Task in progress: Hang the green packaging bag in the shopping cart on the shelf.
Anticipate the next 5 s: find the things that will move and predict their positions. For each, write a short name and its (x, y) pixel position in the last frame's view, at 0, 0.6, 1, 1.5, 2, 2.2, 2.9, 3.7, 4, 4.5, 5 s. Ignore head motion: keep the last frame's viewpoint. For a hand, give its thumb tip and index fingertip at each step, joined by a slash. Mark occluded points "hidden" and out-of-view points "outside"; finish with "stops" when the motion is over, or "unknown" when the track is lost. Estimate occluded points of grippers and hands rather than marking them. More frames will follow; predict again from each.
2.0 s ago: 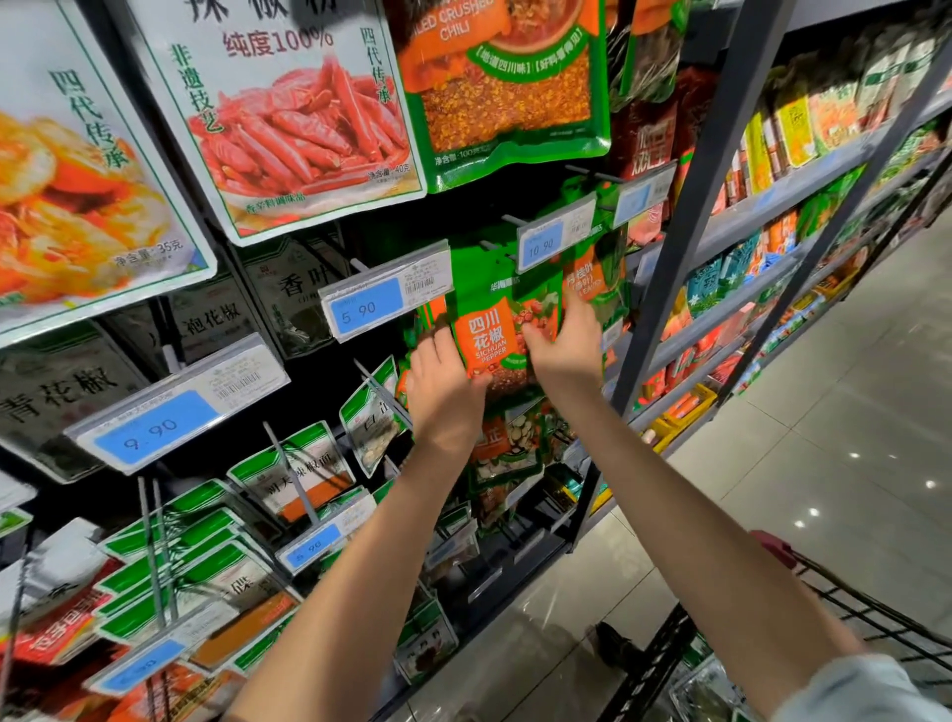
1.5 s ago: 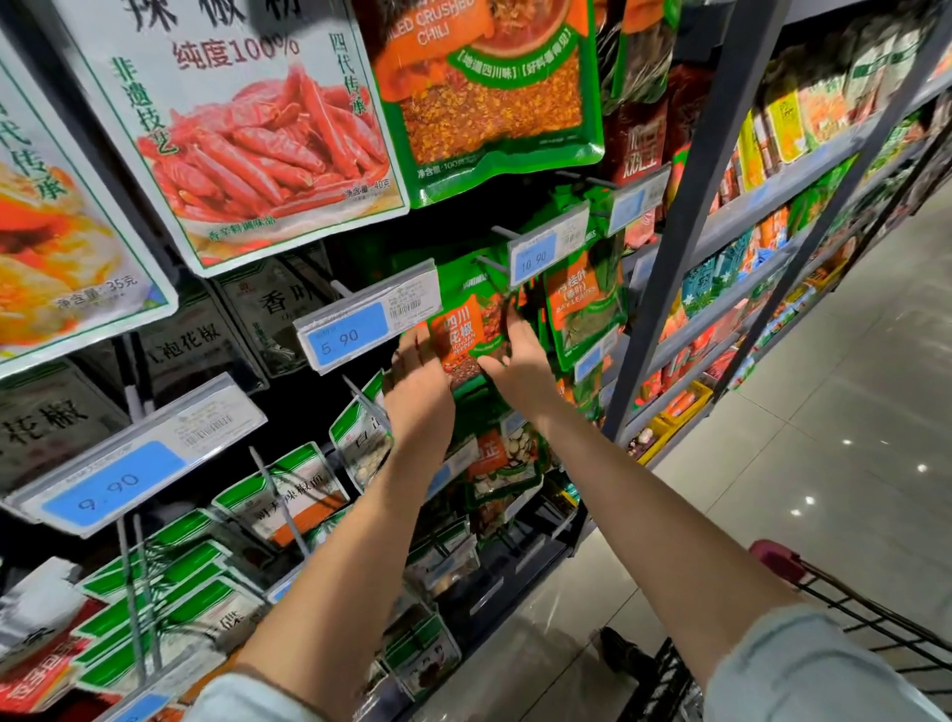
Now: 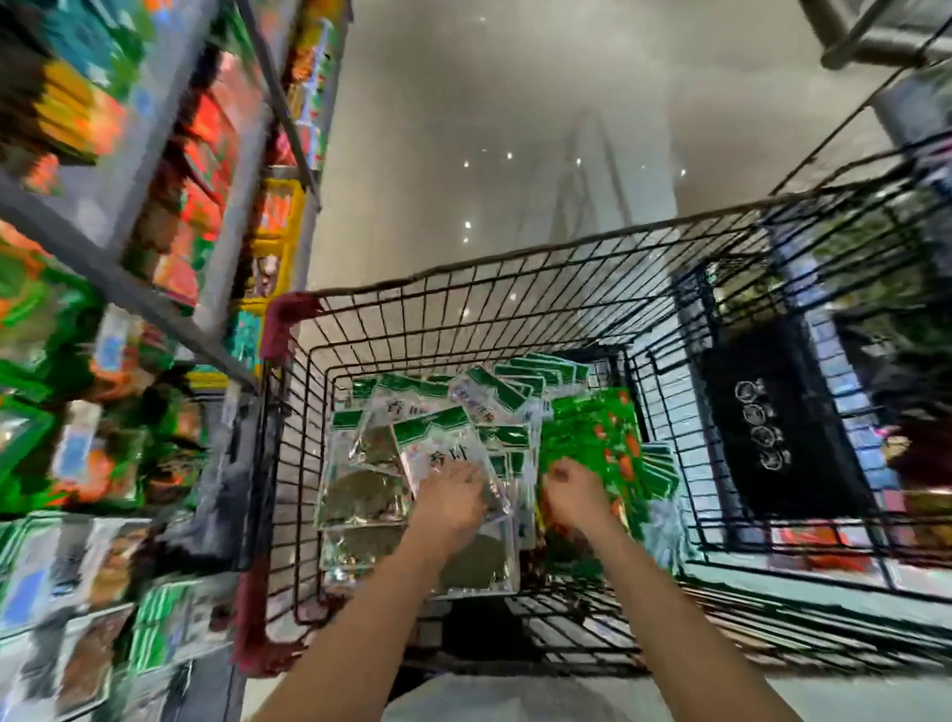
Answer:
green Sichuan pepper bag: hidden hidden (590, 459) (613, 389) (481, 328) (417, 330) outside outside outside outside outside
green Sichuan pepper bag: (580, 491) (584, 509) (589, 508) (578, 442) (435, 414) (332, 408) outside outside outside outside outside
left hand: (479, 500)/(481, 473) (485, 503)/(490, 474) (482, 504)/(488, 467) (526, 414)/(513, 436) (426, 415)/(383, 385) (327, 406)/(278, 383) outside outside outside outside outside
right hand: (539, 479)/(543, 469) (578, 492)/(617, 468) (591, 493)/(611, 480) (603, 426)/(610, 422) (487, 346)/(496, 335) (414, 346)/(392, 346) outside outside outside outside outside

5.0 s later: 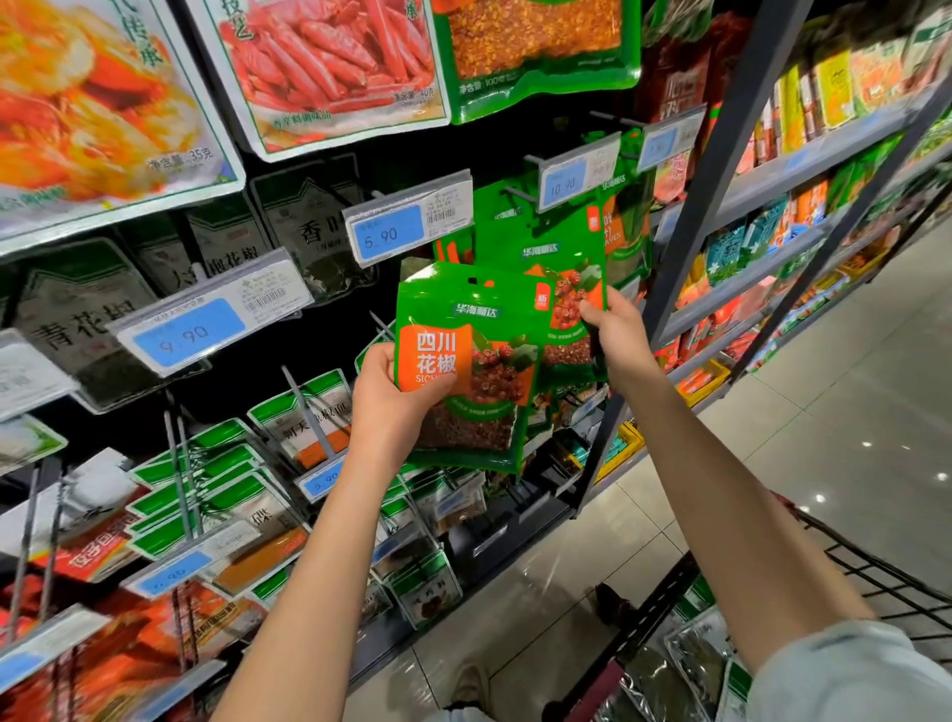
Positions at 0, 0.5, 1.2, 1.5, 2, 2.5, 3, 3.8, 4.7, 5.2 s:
green Sichuan pepper bag: (550, 283) (549, 264) (560, 266) (560, 262) (515, 244) hidden hidden hidden hidden hidden
green Sichuan pepper bag: (469, 366) (484, 363) (486, 361) (489, 360) (479, 358) (534, 297) (537, 292) (531, 277) (517, 268) (489, 253)
left hand: (453, 372)/(419, 350) (467, 370)/(433, 344) (469, 364)/(433, 338) (471, 365)/(433, 340) (460, 360)/(427, 340) (515, 306)/(489, 293) (517, 302)/(493, 289) (511, 284)/(491, 278) (502, 314)/(459, 283) (478, 285)/(429, 255)
right hand: (579, 298)/(581, 278) (576, 277)/(565, 262) (594, 283)/(578, 273) (585, 270)/(576, 267) (560, 271)/(572, 261) (587, 283)/(592, 292) (586, 271)/(569, 284) (582, 257)/(566, 262) (529, 294)/(559, 264) (498, 291)/(527, 254)

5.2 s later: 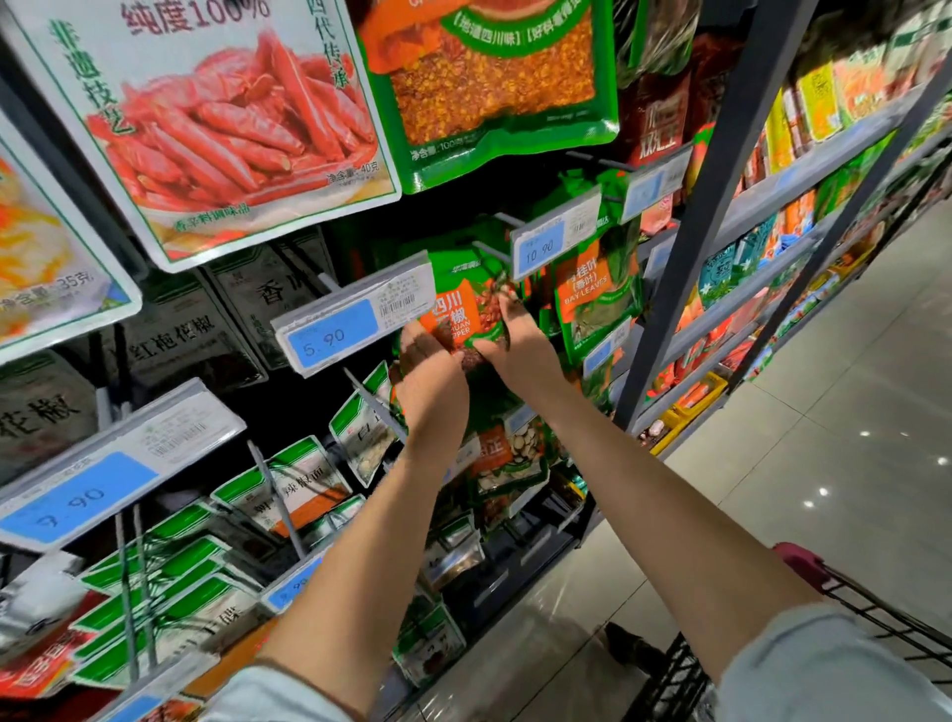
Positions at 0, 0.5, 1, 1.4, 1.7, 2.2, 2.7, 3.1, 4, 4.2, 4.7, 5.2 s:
green Sichuan pepper bag: hidden hidden hidden hidden hidden hidden outside outside outside outside (628, 460) (554, 344)
green Sichuan pepper bag: hidden hidden outside outside outside outside outside outside outside outside (490, 522) (452, 466)
left hand: (455, 345)/(399, 316) (447, 356)/(396, 325) (671, 574)/(666, 536) outside outside outside outside outside outside (771, 710)/(742, 662) (485, 521)/(460, 490) (449, 471)/(423, 439)
right hand: (478, 347)/(508, 303) (488, 340)/(504, 305) (737, 573)/(714, 563) outside outside outside outside outside outside outside/(856, 675) (637, 455)/(626, 436) (570, 368)/(574, 355)

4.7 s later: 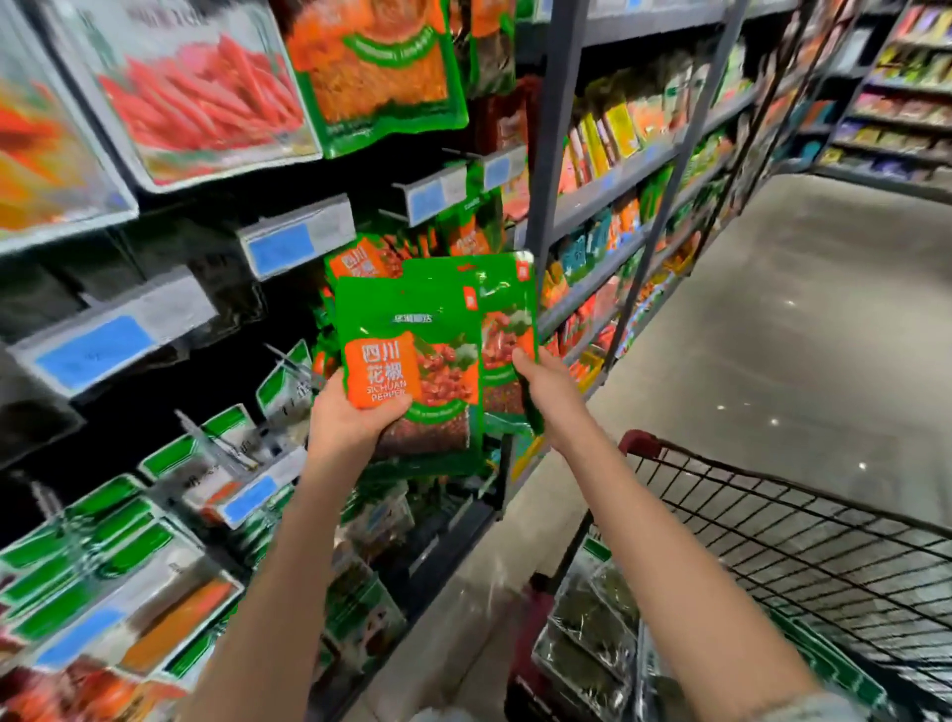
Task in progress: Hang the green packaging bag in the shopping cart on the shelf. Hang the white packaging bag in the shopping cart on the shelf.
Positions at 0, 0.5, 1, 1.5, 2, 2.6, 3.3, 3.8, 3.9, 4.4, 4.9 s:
green Sichuan pepper bag: (503, 339) (447, 278) (442, 265) (401, 244) (389, 242) (389, 242) hidden hidden hidden hidden hidden
green Sichuan pepper bag: (411, 375) (388, 360) (394, 356) (378, 358) (381, 357) (427, 315) (413, 302) (393, 299) (391, 299) (370, 306) (370, 306)
left hand: (408, 400)/(386, 378) (376, 377)/(352, 355) (382, 365)/(359, 345) (361, 355)/(342, 341) (363, 346)/(352, 336) (403, 309)/(392, 295) (376, 311)/(355, 303) (370, 302)/(324, 276) (368, 302)/(323, 276) (490, 395)/(483, 371) (654, 656)/(651, 637)
right hand: (512, 346)/(506, 342) (461, 301)/(465, 298) (463, 290)/(466, 287) (427, 261)/(427, 274) (440, 288)/(429, 305) (449, 285)/(445, 285) (418, 293)/(445, 266) (388, 291)/(408, 246) (393, 291)/(410, 248) (542, 403)/(528, 396) (717, 679)/(707, 672)

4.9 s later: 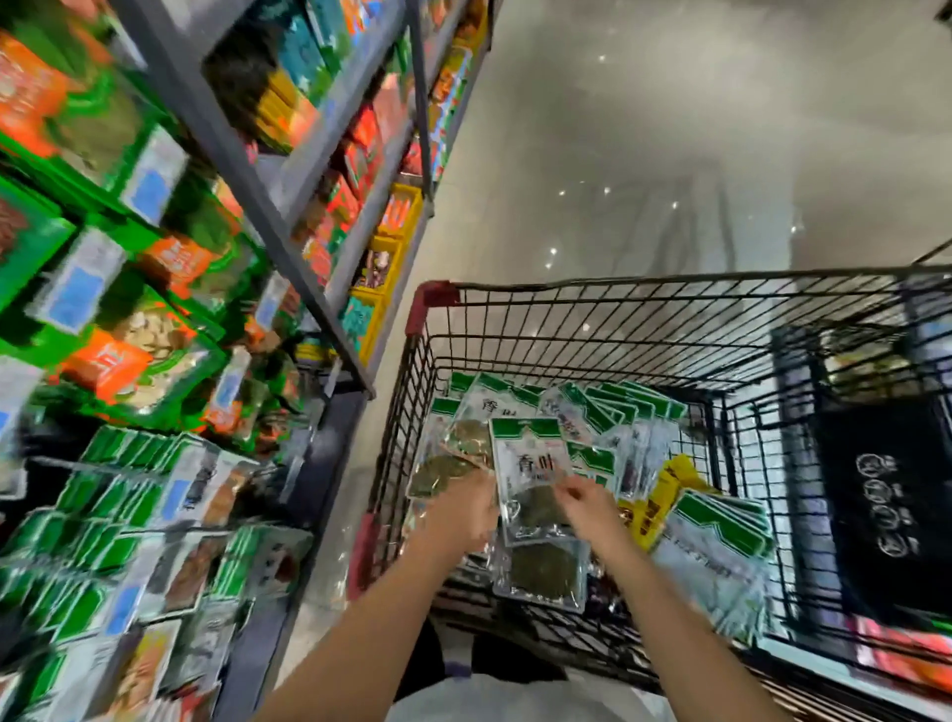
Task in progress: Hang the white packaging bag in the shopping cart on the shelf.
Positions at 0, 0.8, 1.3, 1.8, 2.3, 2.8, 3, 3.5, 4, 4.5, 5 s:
white bay leaf bag: hidden hidden hidden hidden hidden hidden hidden hidden (514, 375) (249, 439) (23, 508)
white bay leaf bag: hidden hidden hidden hidden hidden hidden hidden (523, 307) (421, 257) (130, 258) outside
bunch of white bay leaf bags: (531, 476) (533, 477) (521, 494) (471, 455) (467, 454) (455, 451) (471, 445) (524, 408) (428, 397) (209, 449) (42, 546)
left hand: (498, 500)/(496, 479) (486, 444)/(462, 424) (466, 494)/(459, 500) (454, 469)/(443, 451) (451, 462)/(442, 457) (442, 461)/(439, 453) (455, 448)/(450, 447) (506, 404)/(470, 394) (406, 400)/(375, 375) (170, 478)/(173, 417) outside
right hand: (555, 489)/(548, 483) (552, 496)/(569, 490) (545, 501)/(556, 510) (492, 465)/(510, 446) (482, 450)/(519, 424) (463, 450)/(479, 430) (484, 447)/(488, 432) (542, 399)/(561, 385) (492, 370)/(479, 382) (280, 378)/(294, 380) (132, 407)/(156, 383)

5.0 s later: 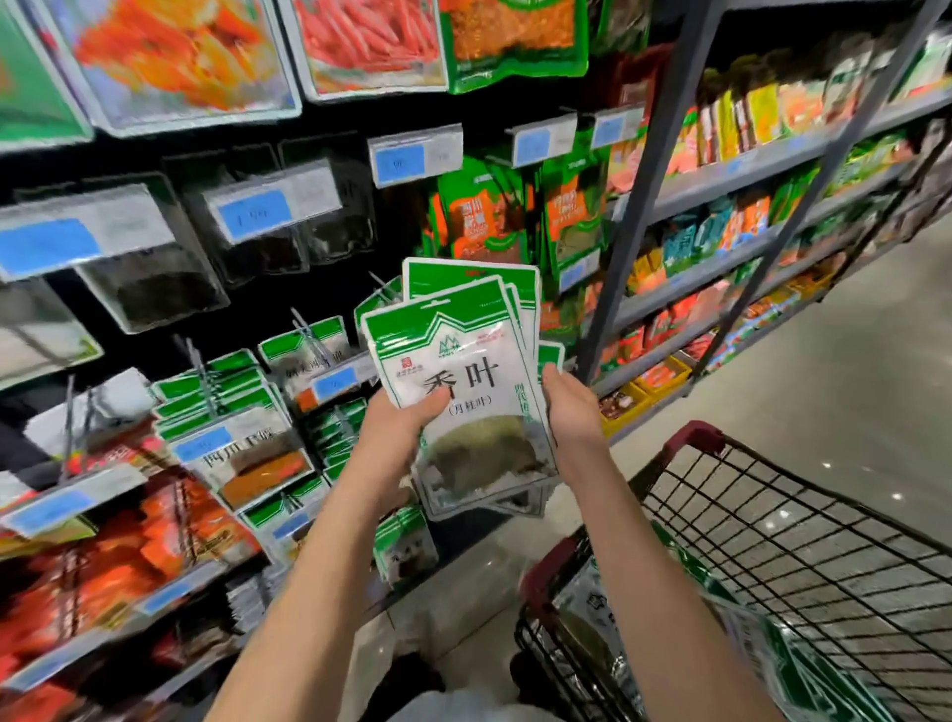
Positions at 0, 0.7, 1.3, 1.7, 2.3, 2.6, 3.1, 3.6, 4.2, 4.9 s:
white bay leaf bag: (549, 360) (445, 316) (425, 263) (423, 257) (358, 209) (358, 209) (358, 209) hidden hidden hidden
white bay leaf bag: (479, 278) (352, 261) (368, 252) (365, 246) (371, 246) (427, 274) (437, 295) (425, 275) (420, 250) (405, 249)
bunch of white bay leaf bags: (460, 396) (352, 377) (341, 362) (341, 359) (339, 356) (367, 361) (320, 348) stops
left hand: (452, 385)/(447, 368) (351, 364)/(312, 368) (328, 361)/(320, 350) (334, 356)/(318, 344) (326, 356)/(322, 341) (351, 354)/(349, 343) (300, 339)/(293, 338) (309, 343)/(305, 336) (305, 334)/(297, 328) (303, 334)/(301, 321)
right hand: (546, 362)/(545, 361) (481, 255)/(468, 259) (456, 202)/(451, 211) (458, 197)/(462, 213) (396, 276)/(383, 295) (417, 306)/(426, 315) (462, 264)/(465, 267) (447, 242)/(456, 243) (446, 214)/(464, 217) (428, 215)/(432, 232)

